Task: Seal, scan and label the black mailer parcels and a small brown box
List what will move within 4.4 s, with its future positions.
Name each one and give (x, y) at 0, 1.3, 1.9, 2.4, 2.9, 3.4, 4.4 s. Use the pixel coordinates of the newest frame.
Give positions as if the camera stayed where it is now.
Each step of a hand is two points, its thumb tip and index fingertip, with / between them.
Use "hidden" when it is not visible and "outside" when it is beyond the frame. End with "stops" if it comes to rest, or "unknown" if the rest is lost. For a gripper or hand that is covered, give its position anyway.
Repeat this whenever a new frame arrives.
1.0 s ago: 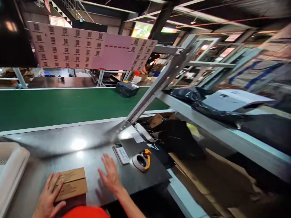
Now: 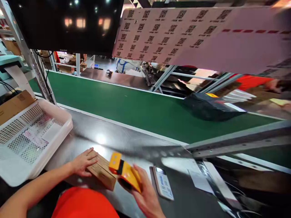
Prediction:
small brown cardboard box: (102, 171) (95, 168) (94, 170) (95, 170) (99, 171) (103, 171) (101, 159)
orange tape dispenser with tape roll: hidden (111, 174) (109, 173) (110, 173) (104, 171) (152, 211) hidden
left hand: (90, 176)/(99, 160) (97, 158)/(96, 166) (77, 146)/(78, 150) (86, 159)/(87, 159) unknown

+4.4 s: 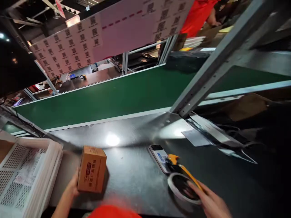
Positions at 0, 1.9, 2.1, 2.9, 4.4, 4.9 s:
small brown cardboard box: (92, 170) (87, 166) stops
shipping label: (39, 165) (61, 178) (66, 179) (66, 195) (75, 203) (88, 175)
left hand: (87, 167)/(92, 176) (61, 170)/(72, 170) (68, 181)/(73, 177) (68, 179)/(72, 178) (79, 192)/(78, 191) (75, 191)/(72, 195)

